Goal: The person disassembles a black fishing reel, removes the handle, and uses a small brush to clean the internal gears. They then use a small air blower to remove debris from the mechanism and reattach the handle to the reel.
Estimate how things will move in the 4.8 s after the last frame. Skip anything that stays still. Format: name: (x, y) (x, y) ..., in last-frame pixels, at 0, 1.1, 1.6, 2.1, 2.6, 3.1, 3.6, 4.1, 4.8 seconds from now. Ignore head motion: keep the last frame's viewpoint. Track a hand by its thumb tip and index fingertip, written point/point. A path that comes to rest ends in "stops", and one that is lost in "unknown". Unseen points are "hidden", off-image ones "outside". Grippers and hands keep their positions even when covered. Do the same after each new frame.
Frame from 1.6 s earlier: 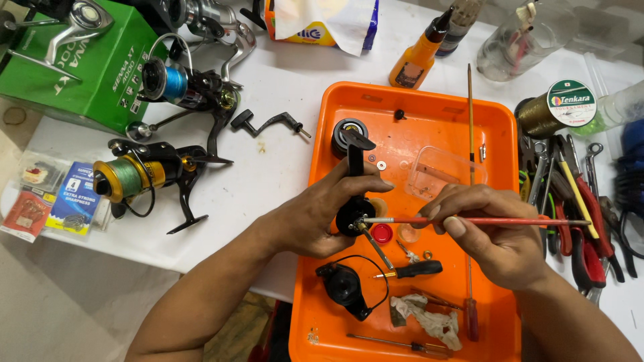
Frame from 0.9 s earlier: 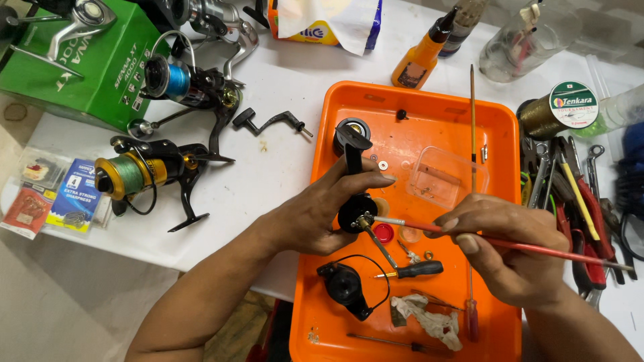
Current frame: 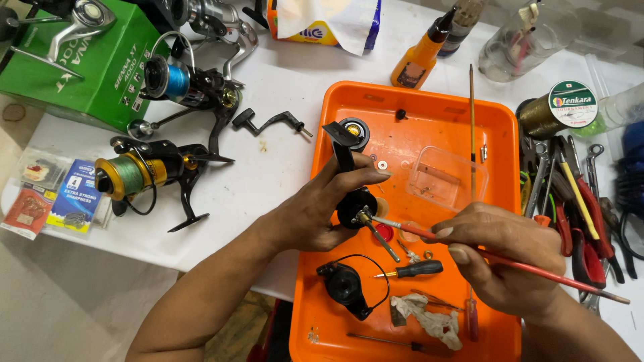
black fishing reel body: (353, 201) (355, 206) (354, 207) (353, 204) (354, 203) (353, 208) (352, 211) (354, 211) (342, 190)
red-handled small brush: (495, 258) (486, 215) (491, 241) (504, 248) (502, 265) (488, 252) (486, 260) (496, 264) (480, 235)
left hand: (362, 218)/(381, 174) (360, 227)/(384, 172) (356, 227)/(383, 166) (359, 226)/(378, 160) (363, 221)/(379, 158) (360, 234)/(385, 162) (356, 232)/(389, 163) (359, 233)/(392, 166) (346, 216)/(369, 142)
right hand: (457, 247)/(448, 236) (459, 215)/(448, 212) (458, 243)/(445, 232) (469, 249)/(459, 229) (455, 257)/(443, 244) (453, 251)/(440, 237) (449, 253)/(435, 249) (466, 248)/(447, 258) (439, 229)/(429, 221)

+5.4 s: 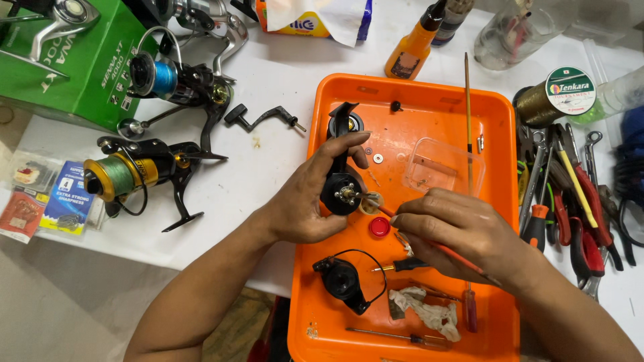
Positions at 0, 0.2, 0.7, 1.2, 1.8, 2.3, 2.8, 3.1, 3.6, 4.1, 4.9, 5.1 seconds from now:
black fishing reel body: (341, 185) (340, 185) (341, 180) (346, 185) (346, 185) (346, 186) (346, 189) (347, 190) (350, 194) (351, 194) (345, 191) (343, 189)
red-handled small brush: (438, 244) (432, 248) (505, 265) (452, 281) (452, 283) (446, 282) (452, 281) (498, 271) (503, 217) (505, 232) (476, 235) (475, 235)
left hand: (348, 208)/(365, 135) (347, 206)/(365, 135) (360, 201)/(358, 141) (365, 200)/(368, 162) (366, 199)/(370, 161) (365, 199)/(369, 161) (365, 199)/(370, 171) (366, 201)/(368, 172) (370, 205)/(370, 180) (370, 208)/(372, 180) (368, 212)/(369, 177) (368, 214)/(367, 176)
right hand: (404, 233)/(394, 222) (400, 236)/(393, 225) (468, 256)/(464, 235) (424, 263)/(426, 246) (426, 269)/(420, 250) (427, 269)/(418, 257) (434, 263)/(418, 253) (463, 260)/(450, 242) (465, 215)/(452, 207) (464, 226)/(452, 215) (452, 233)/(439, 219) (453, 233)/(439, 215)

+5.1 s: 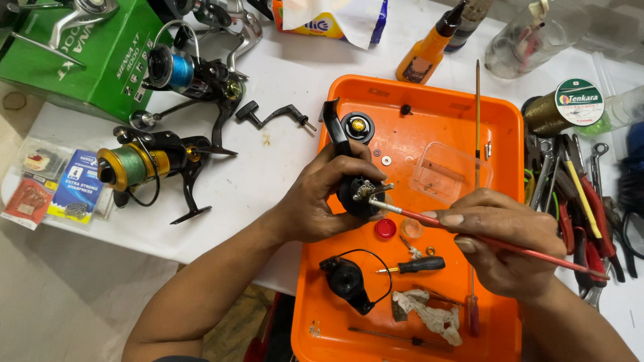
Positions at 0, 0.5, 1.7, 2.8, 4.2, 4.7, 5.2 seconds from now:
black fishing reel body: (355, 189) (358, 189) (361, 192) (365, 198) (367, 205) stops
red-handled small brush: (486, 239) (501, 247) (511, 248) (516, 265) (517, 233) stops
left hand: (380, 214)/(380, 177) (378, 209)/(382, 175) (382, 210)/(383, 179) (382, 219)/(388, 187) (378, 219)/(393, 195) (378, 218)/(397, 195) (378, 218)/(398, 196)
right hand: (464, 237)/(451, 218) (463, 237)/(455, 225) (471, 237)/(459, 221) (482, 238)/(461, 248) (490, 230)/(474, 221) (479, 229)/(465, 219) (487, 229)/(470, 222)

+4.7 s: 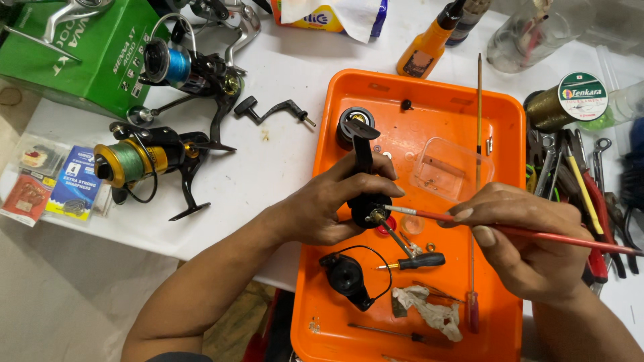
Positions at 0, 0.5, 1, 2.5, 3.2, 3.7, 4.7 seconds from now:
black fishing reel body: (367, 203) (368, 203) (367, 199) (361, 185) (361, 190) (363, 191) (353, 177)
red-handled small brush: (515, 231) (516, 230) (520, 237) (502, 278) (520, 255) (522, 248) (472, 172)
left hand: (377, 215)/(397, 192) (377, 214)/(398, 192) (376, 212)/(396, 185) (379, 196)/(388, 159) (376, 202)/(390, 164) (376, 205)/(393, 167) (367, 190)/(380, 150)
right hand: (479, 225)/(465, 216) (488, 225)/(470, 219) (502, 229)/(483, 221) (462, 255)/(450, 241) (487, 244)/(466, 231) (493, 240)/(471, 223) (488, 190)/(461, 162)

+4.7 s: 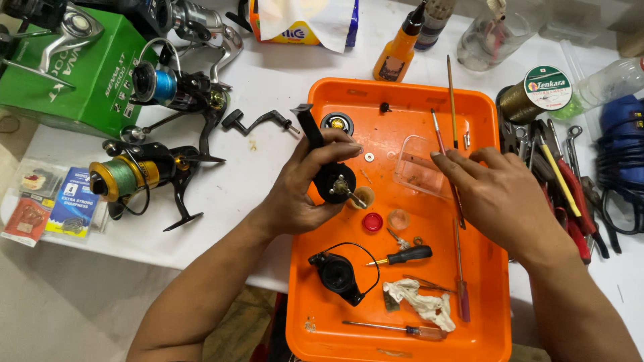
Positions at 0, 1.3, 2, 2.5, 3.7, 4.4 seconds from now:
black fishing reel body: (331, 176) (316, 166) (313, 155) (367, 187) (378, 187) (387, 198)
red-handled small brush: (448, 166) (454, 181) stops
black reel rotor with bail wire: (337, 274) (337, 274) (344, 299) (520, 170) (427, 204) (436, 211)
left hand: (347, 188)/(353, 149) (341, 181)/(302, 146) (325, 183)/(305, 100) (379, 216)/(356, 137) (387, 210)/(398, 155) (392, 224)/(403, 167)
right hand: (464, 182)/(437, 157) (351, 292)/(299, 280) (381, 320)/(314, 274) (576, 193)/(514, 96) (497, 228)/(463, 164) (437, 233)/(439, 183)

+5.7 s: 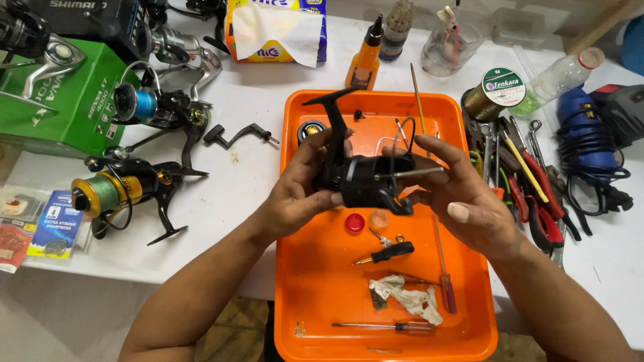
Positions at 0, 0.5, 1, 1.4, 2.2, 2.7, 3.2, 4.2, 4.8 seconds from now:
black fishing reel body: (333, 169) (315, 147) (339, 167) (317, 148) (328, 155) (346, 172) (317, 147) (312, 148) (265, 115)
black reel rotor with bail wire: (370, 182) (349, 151) (367, 182) (348, 157) (361, 167) (377, 189) (347, 154) (336, 160) (289, 119)
left hand: (342, 195)/(346, 132) (324, 175)/(319, 112) (334, 198)/(351, 134) (321, 178)/(329, 113) (331, 187)/(342, 122) (344, 201)/(366, 143) (321, 176)/(329, 115) (310, 180)/(320, 122) (268, 140)/(272, 85)
right hand: (450, 212)/(417, 139) (451, 214)/(450, 220) (437, 211)/(445, 187) (447, 247)/(436, 239) (438, 206)/(430, 186) (444, 214)/(449, 187) (444, 240)/(429, 233) (435, 202)/(423, 203) (383, 169)/(382, 147)

